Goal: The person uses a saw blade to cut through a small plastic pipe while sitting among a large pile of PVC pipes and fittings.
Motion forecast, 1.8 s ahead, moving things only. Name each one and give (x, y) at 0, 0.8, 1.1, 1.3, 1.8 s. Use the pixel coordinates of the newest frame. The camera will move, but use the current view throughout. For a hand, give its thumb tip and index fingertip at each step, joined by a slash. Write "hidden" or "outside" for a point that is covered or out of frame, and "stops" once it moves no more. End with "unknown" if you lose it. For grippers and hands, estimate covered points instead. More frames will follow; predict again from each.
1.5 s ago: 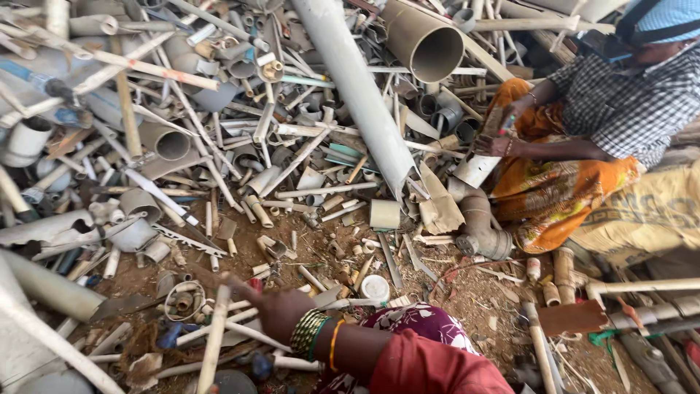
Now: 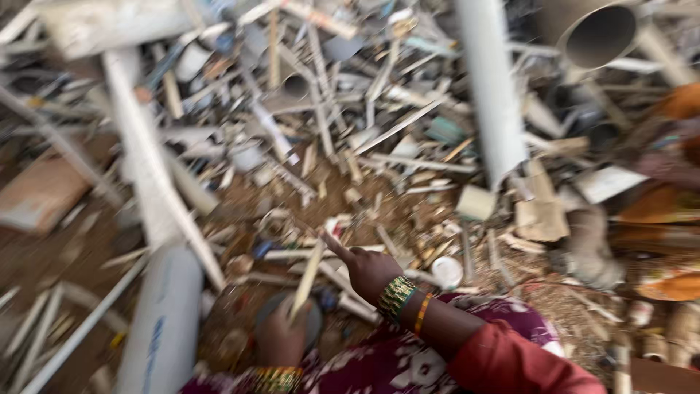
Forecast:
thin saw blade: (326, 238) (335, 231) (325, 249) (307, 275) (273, 299)
left hand: (307, 302)/(295, 301) (312, 314)/(297, 303) (308, 318)/(298, 302) (309, 312)/(298, 296) (307, 319)/(288, 294)
right hand: (355, 278)/(333, 249) (353, 258)/(339, 234) (340, 272)/(337, 259) (342, 295)/(322, 277) (332, 313)/(294, 299)

